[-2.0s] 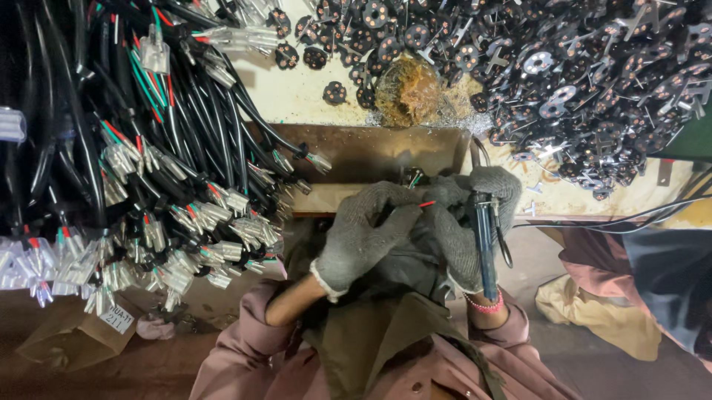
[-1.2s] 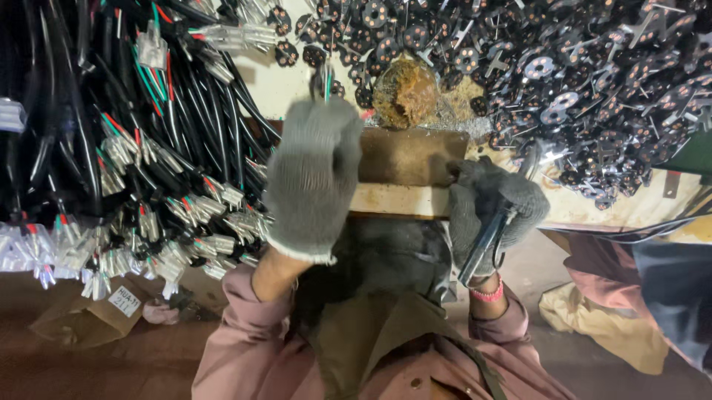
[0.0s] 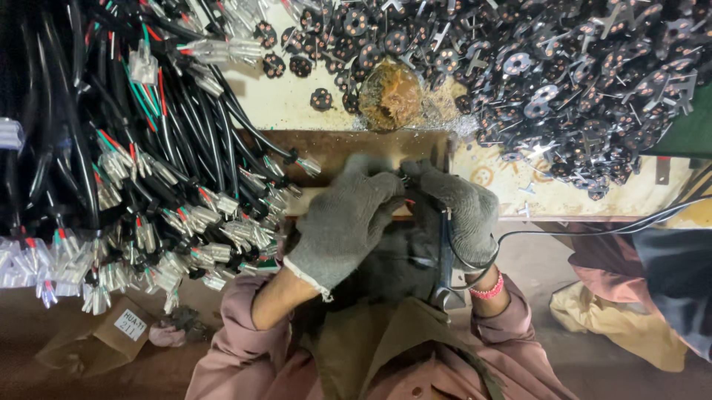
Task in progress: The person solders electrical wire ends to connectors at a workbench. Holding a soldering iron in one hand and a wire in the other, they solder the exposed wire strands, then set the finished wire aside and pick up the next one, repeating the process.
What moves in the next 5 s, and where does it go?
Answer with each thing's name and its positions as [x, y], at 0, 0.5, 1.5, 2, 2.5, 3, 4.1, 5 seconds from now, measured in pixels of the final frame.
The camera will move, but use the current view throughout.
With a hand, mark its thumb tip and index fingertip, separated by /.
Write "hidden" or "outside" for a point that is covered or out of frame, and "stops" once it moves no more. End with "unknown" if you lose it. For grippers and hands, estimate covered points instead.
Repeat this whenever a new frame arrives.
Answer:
soldering iron with blue handle: [446, 228] [451, 214] [455, 226] [451, 212] [454, 223] [457, 229] [448, 230] [462, 228]
black cable with round connector attached: [404, 191] [408, 165] [407, 158] [401, 143] [400, 151] [401, 161] [401, 156] [365, 164]
left hand: [395, 206]/[394, 190] [402, 176]/[398, 163] [402, 167]/[395, 153] [400, 152]/[392, 138] [399, 169]/[396, 150] [399, 183]/[393, 162] [408, 181]/[396, 156] [362, 174]/[356, 170]
right hand: [423, 208]/[433, 184] [421, 182]/[429, 161] [427, 217]/[437, 197] [429, 215]/[438, 192] [432, 220]/[439, 200] [435, 225]/[444, 201] [431, 221]/[436, 203] [448, 205]/[449, 195]

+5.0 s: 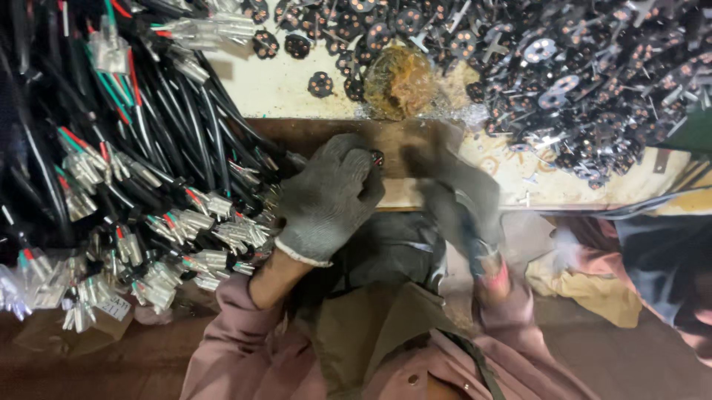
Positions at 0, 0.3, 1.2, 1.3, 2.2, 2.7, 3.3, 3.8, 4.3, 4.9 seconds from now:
soldering iron with blue handle: [467, 222] [513, 195] [439, 211] [418, 211] [457, 212] [532, 189] [516, 186] [482, 246] [467, 235] [477, 217]
black cable with round connector attached: [376, 161] [377, 154] [377, 162] [381, 161] [425, 192] outside hidden hidden hidden hidden
black cable with red and green wires: hidden hidden hidden hidden hidden hidden hidden [422, 271] [418, 220] [416, 193]
left hand: [372, 171]/[366, 168] [377, 163]/[370, 159] [379, 167]/[368, 170] [379, 165]/[368, 170] [421, 201]/[420, 174] [594, 179]/[624, 110] [278, 138]/[263, 130] [404, 238]/[419, 228] [408, 239]/[405, 228] [397, 208]/[400, 191]
right hand: [453, 199]/[455, 188] [498, 141]/[506, 139] [431, 187]/[427, 168] [422, 181]/[416, 161] [454, 180]/[444, 162] [486, 163]/[487, 161] [494, 153]/[476, 171] [438, 213]/[438, 201] [427, 202]/[439, 209] [420, 196]/[430, 187]

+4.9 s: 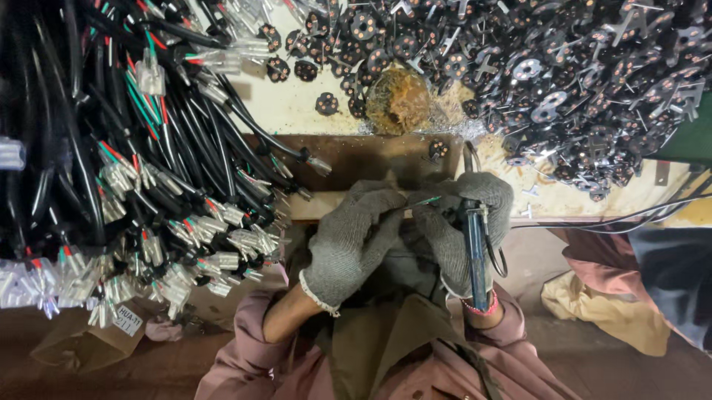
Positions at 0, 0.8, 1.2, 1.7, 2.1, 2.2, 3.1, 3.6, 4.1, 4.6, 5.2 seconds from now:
soldering iron with blue handle: [474, 228] [475, 240] [493, 229] [487, 235] [487, 219] [473, 210] [483, 238] [459, 238] stops
black cable with red and green wires: [414, 206] [414, 210] [420, 215] [425, 218] [376, 148] [385, 139] [399, 168] [408, 167] stops
round black connector with metal tab: [437, 150] [437, 150] [437, 150] [437, 150] [437, 150] [437, 149] [410, 160] stops
left hand: [395, 218]/[397, 202] [398, 221]/[401, 207] [407, 225]/[406, 215] [416, 225]/[415, 220] [377, 155]/[366, 155] [382, 144]/[372, 143] [400, 177]/[391, 178] [402, 180]/[399, 171] [411, 183]/[406, 173] stops
right hand: [419, 209]/[428, 200] [424, 224]/[448, 200] [441, 222]/[465, 195] [440, 224]/[477, 203] [447, 169]/[474, 170] [439, 170]/[468, 166] [469, 214]/[455, 200] [437, 221]/[445, 206] [433, 221]/[443, 205] [434, 221]/[441, 208] [436, 221]/[437, 210]

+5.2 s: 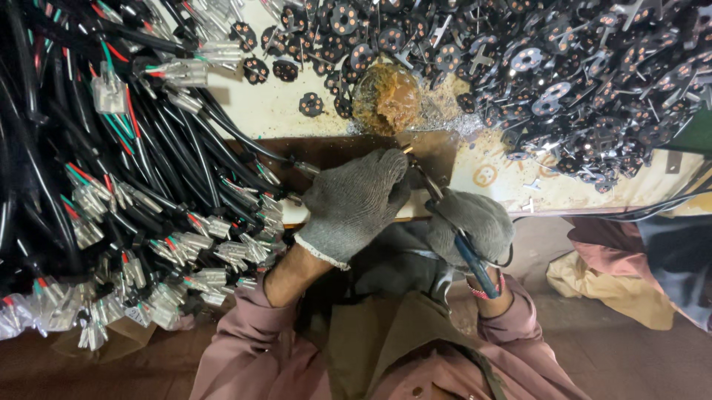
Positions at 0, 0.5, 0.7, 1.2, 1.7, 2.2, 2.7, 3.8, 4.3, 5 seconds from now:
soldering iron with blue handle: [457, 233] [452, 235] [451, 230] [452, 228] [548, 257] [488, 245] [455, 213] [483, 226] [480, 230] [484, 214]
black cable with red and green wires: [406, 162] hidden hidden hidden [386, 179] [403, 177] [404, 171] [397, 203] [403, 202] [344, 101]
round black connector with metal tab: [408, 154] [408, 154] [408, 153] [408, 157] [388, 171] [404, 169] [403, 165] [390, 172] [397, 172] [317, 91]
left hand: [404, 182]/[397, 171] [406, 185]/[396, 170] [405, 184]/[397, 170] [407, 186]/[396, 171] [388, 194]/[383, 186] [401, 193]/[394, 190] [406, 196]/[393, 181] [389, 217]/[391, 209] [395, 220]/[394, 212] [359, 127]/[357, 118]
right hand: [434, 219]/[435, 209] [425, 218]/[437, 203] [425, 216]/[438, 203] [425, 215]/[438, 205] [510, 220]/[518, 216] [443, 211]/[463, 200] [418, 188]/[444, 172] [430, 214]/[445, 191] [426, 219]/[434, 195] [442, 183]/[460, 169]

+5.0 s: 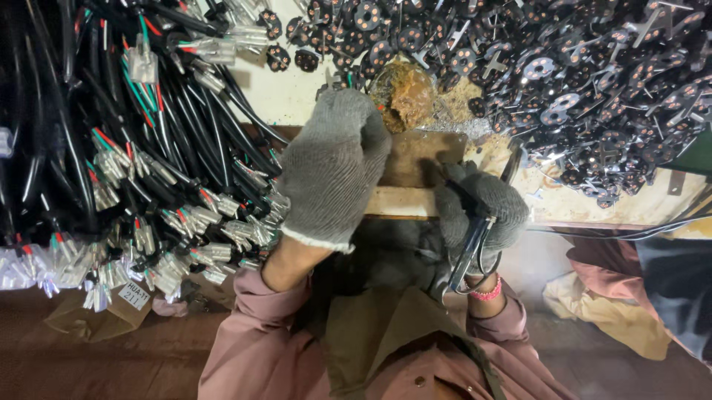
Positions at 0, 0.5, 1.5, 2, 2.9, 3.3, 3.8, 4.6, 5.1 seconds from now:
soldering iron with blue handle: [484, 220] [472, 227] [455, 223] [457, 221] [451, 242] [459, 239] [455, 239] [452, 240] [465, 242]
black cable with red and green wires: [358, 94] [385, 182] [417, 177] [416, 177] [414, 174] [412, 173] [413, 167] hidden hidden
round black connector with metal tab: [333, 84] [377, 153] hidden hidden hidden [413, 169] hidden hidden hidden
left hand: [370, 122]/[369, 112] [395, 203]/[392, 194] [412, 186]/[413, 170] [410, 187]/[408, 171] [410, 197]/[409, 172] [407, 193]/[410, 173] [409, 193]/[404, 181] [410, 196]/[402, 181] [408, 189]/[405, 177]
right hand: [445, 187]/[464, 174] [436, 193]/[443, 190] [422, 202]/[447, 175] [423, 194]/[442, 173] [431, 232]/[437, 215] [428, 227]/[439, 211] stops

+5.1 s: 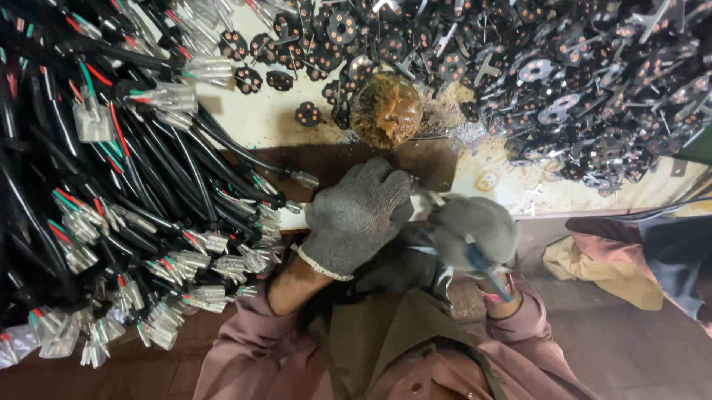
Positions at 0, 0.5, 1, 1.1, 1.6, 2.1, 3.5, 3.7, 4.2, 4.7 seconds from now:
soldering iron with blue handle: [467, 244] [493, 253] [482, 233] [465, 224] [475, 239] [481, 226] [531, 200] [520, 194] [511, 191] [505, 216]
black cable with red and green wires: hidden [369, 189] [367, 187] [368, 188] [370, 188] [368, 187] outside outside hidden hidden
black cable with clear terminal sleeves: hidden hidden hidden hidden hidden hidden hidden hidden [200, 125] [215, 172]
round black connector with metal tab: hidden hidden [427, 135] [426, 138] [423, 176] [429, 166] [435, 147] stops
left hand: [405, 199]/[400, 188] [368, 206]/[364, 193] [365, 198]/[360, 195] [363, 198]/[359, 193] [362, 198]/[364, 190] [368, 199]/[363, 193] [558, 396]/[592, 368] [236, 202]/[208, 169] [228, 196]/[214, 174] [233, 250]/[217, 231]
right hand: [433, 230]/[444, 215] [455, 186]/[466, 181] [445, 179]/[455, 173] [426, 169]/[449, 166] [434, 184]/[465, 183] [448, 184]/[457, 160] [482, 179]/[478, 164] [496, 160]/[484, 153] [489, 172]/[490, 149] [486, 182]/[502, 182]

